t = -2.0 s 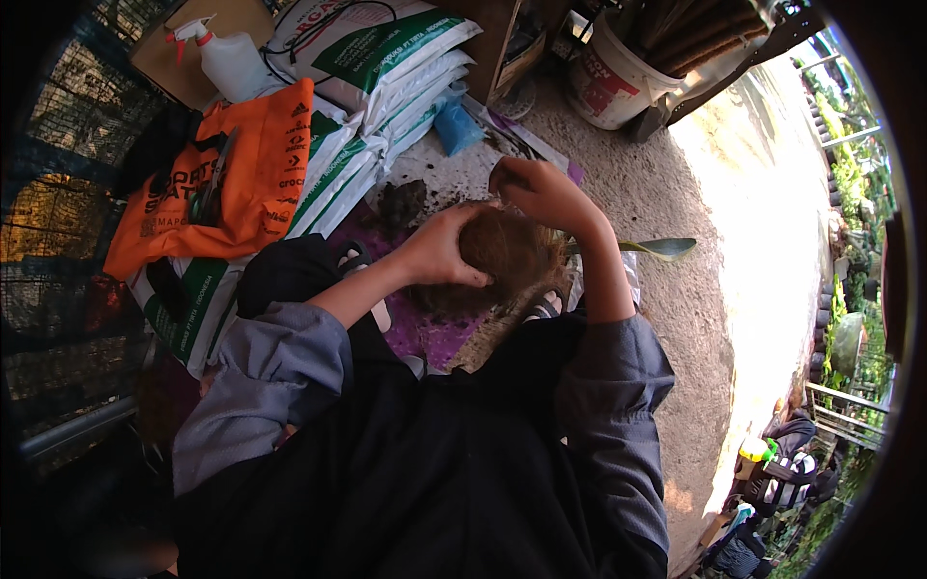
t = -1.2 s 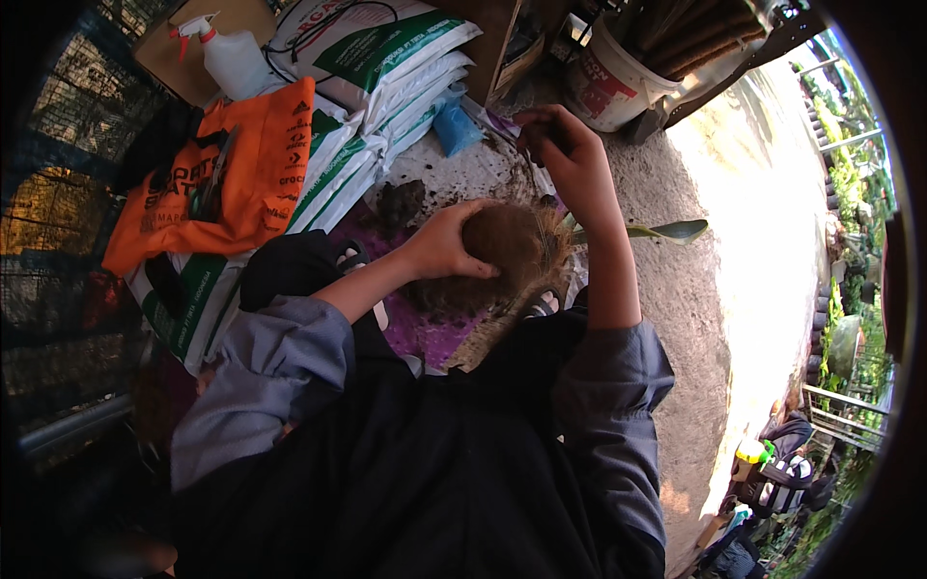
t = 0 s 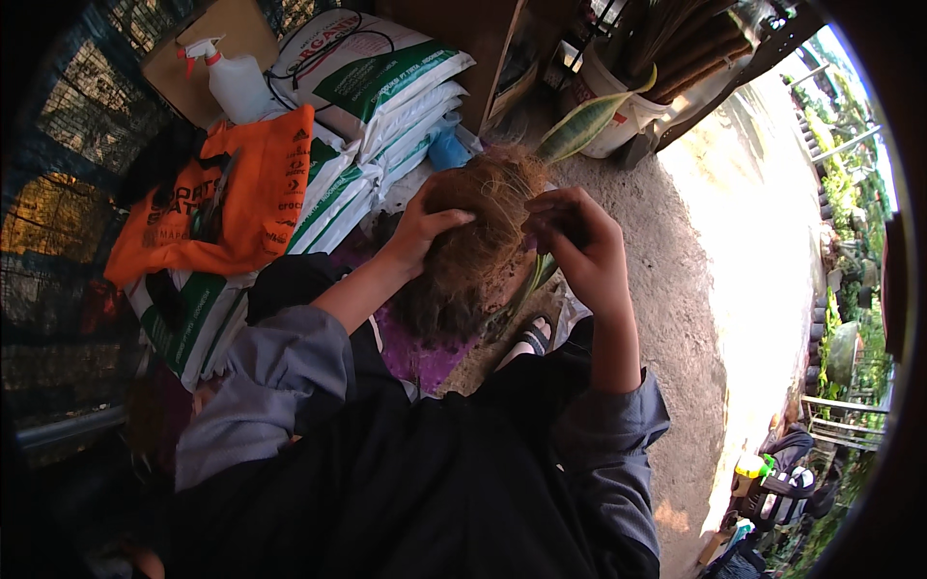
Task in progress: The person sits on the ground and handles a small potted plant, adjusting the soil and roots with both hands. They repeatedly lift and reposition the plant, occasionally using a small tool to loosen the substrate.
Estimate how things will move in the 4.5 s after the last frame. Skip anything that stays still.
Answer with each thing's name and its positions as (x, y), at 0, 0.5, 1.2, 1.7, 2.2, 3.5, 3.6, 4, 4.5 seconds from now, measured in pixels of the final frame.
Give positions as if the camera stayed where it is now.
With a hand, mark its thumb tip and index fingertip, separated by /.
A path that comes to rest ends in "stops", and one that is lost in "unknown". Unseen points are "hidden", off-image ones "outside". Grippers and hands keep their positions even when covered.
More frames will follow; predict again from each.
snake plant with coir-wrapped root ball: (490, 203) (499, 179) (515, 172) (499, 161) (494, 163) (486, 152) (485, 153) (486, 150) (473, 141)
thin green string: (519, 220) (527, 206) (543, 203) (543, 191) (528, 180) (525, 173) (522, 173) (524, 166) (526, 156)
left hand: (467, 217)/(467, 178) (451, 181)/(482, 172) (453, 172)/(495, 162) (436, 164)/(483, 151) (443, 169)/(478, 158) (430, 154)/(469, 135) (430, 153)/(469, 134) (428, 153)/(469, 138) (419, 149)/(458, 134)
right hand: (540, 229)/(532, 205) (554, 232)/(555, 214) (552, 216)/(569, 206) (555, 206)/(570, 195) (538, 207)/(549, 184) (540, 195)/(546, 180) (536, 194)/(542, 180) (536, 180)/(541, 169) (547, 161)/(556, 145)

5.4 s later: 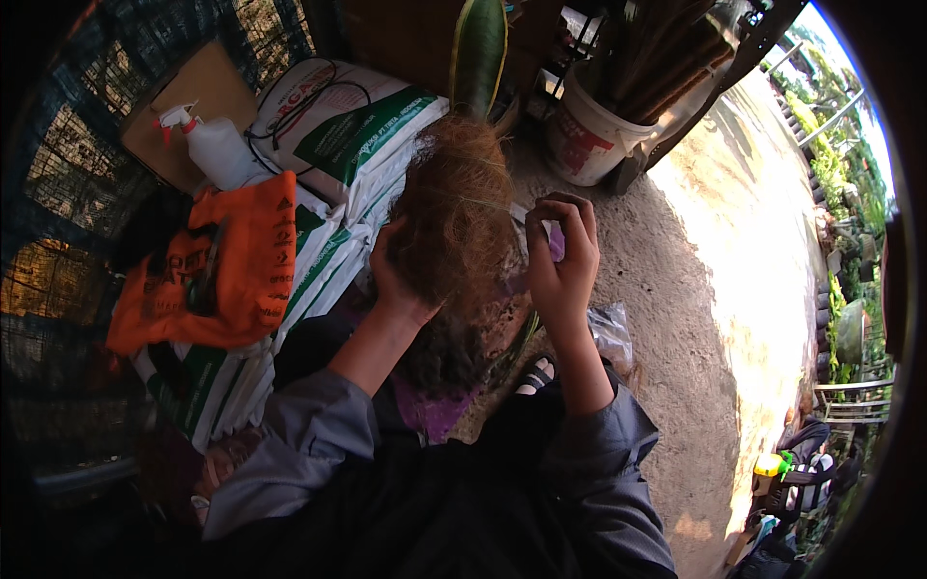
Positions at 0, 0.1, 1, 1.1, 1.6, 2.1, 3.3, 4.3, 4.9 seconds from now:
snake plant with coir-wrapped root ball: (455, 200) (455, 195) (444, 199) (442, 200) (432, 258) (436, 339) (450, 356) stops
thin green string: (507, 211) (510, 206) (493, 215) (485, 216) hidden hidden (566, 392) (508, 224) (455, 199)
left hand: (395, 212)/(438, 187) (398, 214)/(438, 187) (379, 217)/(426, 187) (380, 221)/(427, 192) (410, 265)/(408, 239) (434, 339)/(414, 327) (543, 388)/(541, 374) (475, 197)/(467, 187) (435, 185)/(430, 177)
right hand: (533, 227)/(540, 210) (536, 221)/(543, 204) (509, 238)/(514, 221) (503, 236)/(509, 227) (549, 208)/(551, 179) (565, 230)/(570, 193) (588, 179)/(573, 157) (550, 219)/(539, 210) (480, 240)/(475, 220)

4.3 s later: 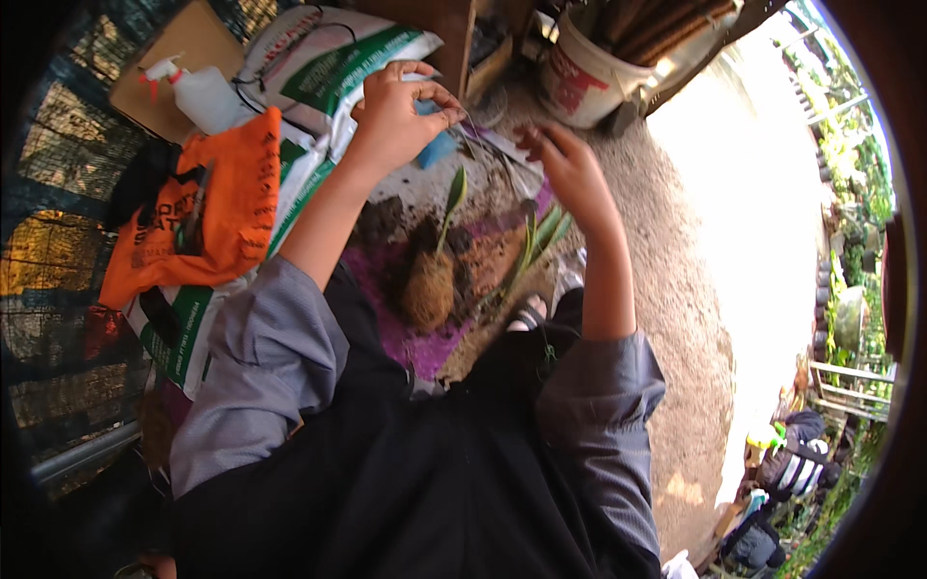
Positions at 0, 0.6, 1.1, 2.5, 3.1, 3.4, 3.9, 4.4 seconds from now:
snake plant with coir-wrapped root ball: (430, 284) (430, 284) (430, 284) (430, 284) (430, 284) (430, 284) (441, 264) (440, 271)
thin green string: (488, 142) (435, 120) (452, 133) (472, 149) hidden hidden hidden hidden
left hand: (453, 115)/(445, 106) (415, 109)/(411, 102) (448, 134)/(448, 132) (461, 148)/(470, 140) (450, 187)/(431, 169) (464, 298)/(435, 252) (448, 304)/(415, 259) (438, 281)/(406, 259)
right hand: (533, 137)/(522, 131) (460, 158)/(455, 140) (464, 146)/(468, 137) (476, 165)/(490, 121) (499, 128)/(493, 129) (519, 113)/(506, 117) (518, 135)/(509, 139) (530, 138)/(525, 137)

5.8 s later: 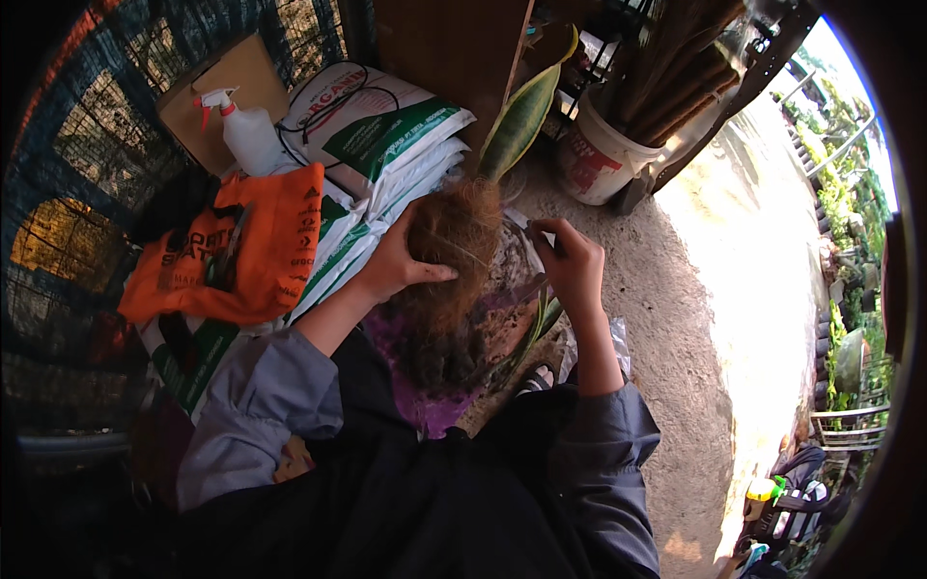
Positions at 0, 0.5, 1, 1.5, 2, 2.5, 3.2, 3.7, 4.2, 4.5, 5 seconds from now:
snake plant with coir-wrapped root ball: (456, 239) (477, 234) (499, 253) (467, 252) (497, 283) (482, 303) (477, 288) (486, 296) (480, 309) (471, 307) (462, 289)
thin green string: (507, 240) (509, 260) (505, 284) (490, 262) (497, 286) (501, 259) (495, 252) (495, 252) (500, 235) (494, 245) hidden
left hand: (453, 277)/(439, 193) (458, 283)/(450, 187) (469, 297)/(464, 198) (468, 277)/(446, 184) (483, 304)/(491, 208) (480, 315)/(498, 223) (480, 296)/(487, 202) (487, 300)/(479, 202) (490, 309)/(495, 212) (491, 311)/(486, 209) (485, 301)/(494, 218)
right hand: (537, 240)/(539, 227) (541, 253)/(539, 238) (539, 254)/(543, 229) (589, 225)/(578, 204) (564, 195)/(550, 160) (538, 197)/(519, 168) (520, 219)/(517, 203) (520, 211)/(518, 196) (536, 187)/(535, 172) (518, 204)/(517, 192) (502, 306)/(498, 294)

